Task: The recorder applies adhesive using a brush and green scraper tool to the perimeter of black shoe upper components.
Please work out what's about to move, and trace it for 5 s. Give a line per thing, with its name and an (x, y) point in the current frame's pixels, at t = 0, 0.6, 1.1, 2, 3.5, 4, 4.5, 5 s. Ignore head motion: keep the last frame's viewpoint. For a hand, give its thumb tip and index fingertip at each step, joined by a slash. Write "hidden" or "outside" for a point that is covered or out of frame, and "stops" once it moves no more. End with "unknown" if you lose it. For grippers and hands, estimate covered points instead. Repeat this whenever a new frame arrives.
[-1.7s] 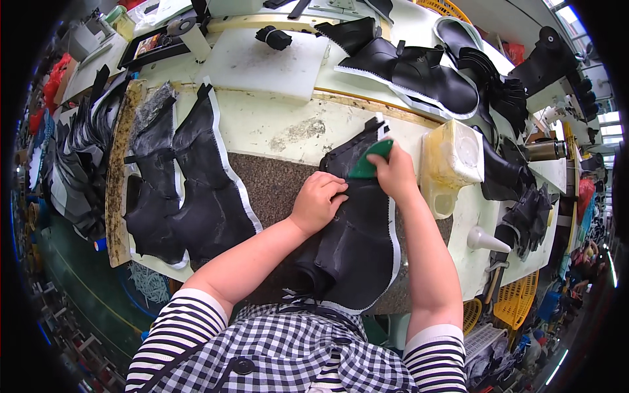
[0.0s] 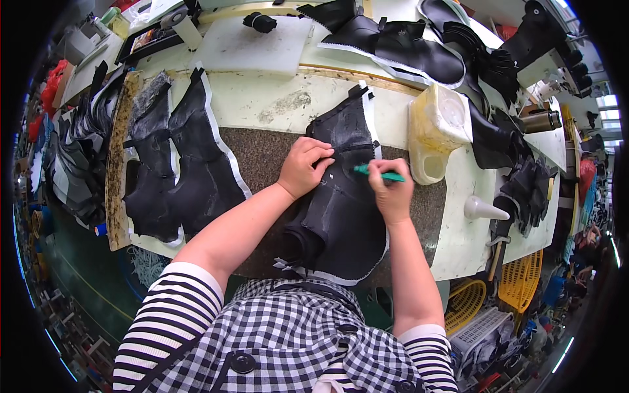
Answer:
green glue brush: (383, 175) (450, 173) (381, 184) (392, 237) (346, 248) (388, 230) (375, 259) (365, 246)
black shoe upper with white edge: (340, 192) (347, 191) (345, 192) (347, 201) (342, 205) stops
left hand: (331, 160)/(330, 153) (330, 160)/(329, 152) (330, 245)/(342, 226) (328, 237)/(342, 222) (308, 254)/(303, 249) (308, 254)/(304, 251) stops
right hand: (372, 167)/(380, 169) (455, 167)/(455, 162) (387, 174)/(384, 171) (396, 234)/(397, 229) (334, 250)/(343, 241) (377, 241)/(386, 235) (374, 258)/(377, 252) (371, 248)/(367, 248)

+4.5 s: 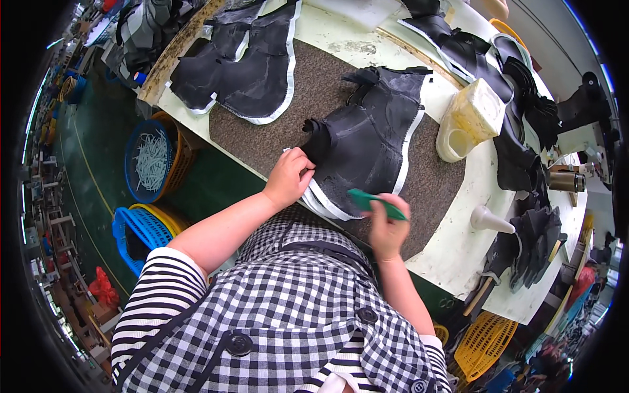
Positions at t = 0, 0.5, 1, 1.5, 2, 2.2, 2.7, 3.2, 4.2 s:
green glue brush: (375, 203) (371, 190) (458, 174) (485, 174) (403, 70) (404, 90) (373, 121) (360, 129) (366, 117)
black shoe upper with white edge: (369, 145) (369, 142) (368, 140) (369, 122) (374, 131) (372, 131) (374, 116) (378, 117) (372, 110)
left hand: (312, 173)/(310, 169) (313, 175)/(311, 171) (306, 181)/(300, 178) (358, 76)/(358, 67) (371, 90)/(367, 88) (368, 88)/(365, 88) (370, 82)/(367, 82) (323, 144)/(323, 147) (323, 137)/(315, 130)
right hand: (375, 202)/(381, 197) (375, 197)/(373, 192) (461, 169)/(465, 168) (490, 169)/(496, 171) (406, 67)/(410, 64) (407, 84)/(411, 81) (374, 116)/(381, 111) (363, 122)/(368, 117) (367, 118)/(366, 103)

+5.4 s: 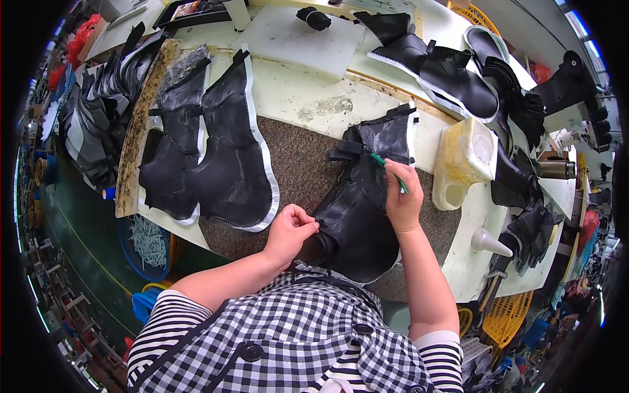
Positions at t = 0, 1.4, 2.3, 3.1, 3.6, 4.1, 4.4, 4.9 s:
green glue brush: (389, 171) (414, 155) (454, 184) (449, 170) (463, 208) (480, 250) (466, 242) (467, 235)
black shoe upper with white edge: (366, 196) (366, 197) (379, 198) (381, 208) (367, 204) (376, 220) (382, 208) (146, 113)
left hand: (317, 223)/(306, 218) (352, 154)/(349, 143) (393, 152)/(391, 145) (399, 150)/(396, 142) (431, 266)/(449, 248) (331, 267)/(320, 247) (357, 226)/(352, 220) (83, 151)/(77, 143)
right hand: (388, 171)/(388, 164) (415, 156)/(416, 148) (453, 187)/(458, 178) (448, 166)/(447, 160) (474, 219)/(480, 207) (485, 256)/(489, 248) (475, 248)/(478, 240) (479, 240)/(481, 229)

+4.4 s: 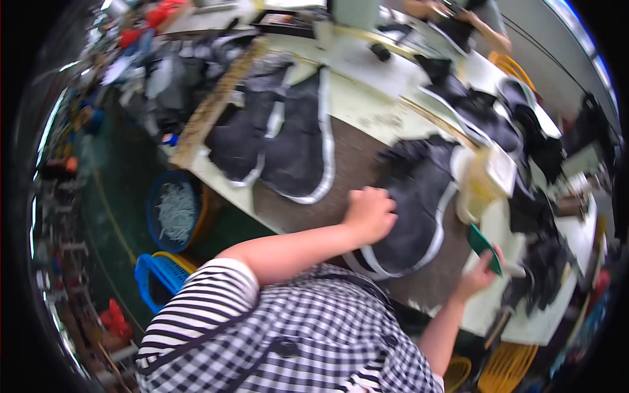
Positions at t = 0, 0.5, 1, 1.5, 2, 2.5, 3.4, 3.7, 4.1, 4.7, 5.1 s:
green glue brush: (483, 248) (484, 245) (476, 232) (478, 243) (479, 264) (481, 255) (469, 201) (440, 149) (423, 154) (420, 172) (439, 162)
black shoe upper with white edge: (415, 206) (259, 71) (214, 112) stops
black shoe upper with white edge: hidden (358, 143) (358, 143) (373, 148) (441, 187) (401, 202) (394, 187) (399, 189) (396, 182) stops
left hand: (392, 214)/(389, 209) (203, 69)/(199, 62) (183, 135)/(176, 123) (329, 130)/(341, 107) (388, 169)/(399, 136) (369, 263)/(379, 236) (392, 167)/(402, 153) (399, 175)/(409, 162) (397, 176)/(394, 157) (393, 168)/(395, 155) (393, 166)/(395, 156)
right hand: (490, 253)/(493, 247) (494, 249)/(496, 241) (485, 235)/(485, 229) (485, 246)/(487, 240) (487, 268)/(490, 262) (487, 256)/(493, 251) (475, 196)/(480, 194) (443, 144)/(447, 142) (427, 148)/(428, 142) (423, 173)/(419, 165) (443, 157)/(446, 152)

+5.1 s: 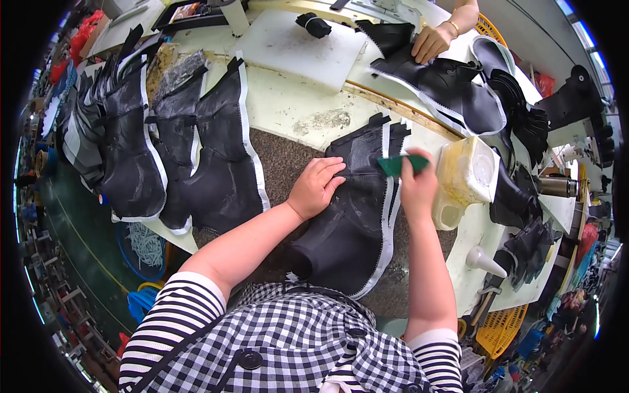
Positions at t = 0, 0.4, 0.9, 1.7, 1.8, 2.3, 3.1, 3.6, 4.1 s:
green glue brush: (402, 165) (401, 194) (394, 231) (399, 230) (389, 224) (348, 284) (386, 283) (333, 294) (331, 296)
black shoe upper with white edge: (349, 211) (349, 212) (350, 214) (353, 229) stops
left hand: (343, 179)/(344, 166) (342, 181)/(342, 168) (343, 179)/(341, 162) (321, 257)/(316, 241) (322, 257)/(320, 240) (319, 248)/(319, 235) stops
right hand: (407, 159)/(411, 151) (402, 192)/(398, 188) (403, 226)/(402, 220) (412, 223)/(413, 214) (395, 220)/(395, 214) (354, 282)/(352, 276) (392, 282)/(392, 277) (338, 299)/(332, 296) (337, 298)/(330, 295)

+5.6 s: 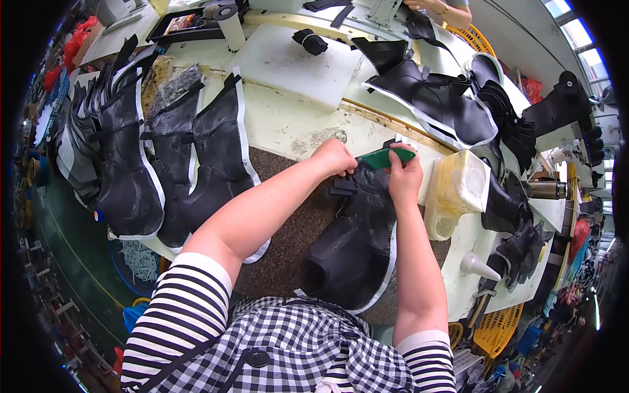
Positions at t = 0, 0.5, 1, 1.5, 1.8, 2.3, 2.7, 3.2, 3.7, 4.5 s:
green glue brush: (384, 157) (378, 210) (356, 238) (334, 268) (328, 261) (360, 249) (374, 253) (350, 236) (337, 257) (399, 221)
black shoe upper with white edge: (362, 228) (358, 230) (358, 222) (358, 227) (357, 226) (355, 225) (352, 230) (354, 218) (356, 225) (354, 230)
left hand: (353, 165)/(352, 168) (356, 162)/(356, 165) (318, 195)/(314, 199) (311, 263)/(318, 254) (312, 264)/(317, 253) (313, 264)/(316, 254) (320, 268)/(310, 262) (311, 260)/(299, 250) (309, 257)/(298, 249) (339, 186)/(332, 181)
right hand: (391, 152)/(393, 147) (385, 204)/(387, 198) (360, 237)/(364, 229) (336, 264)/(330, 260) (333, 259)/(330, 253) (363, 246)/(369, 238) (381, 247)/(386, 239) (353, 237)/(350, 230) (344, 250)/(341, 244) (409, 219)/(420, 209)

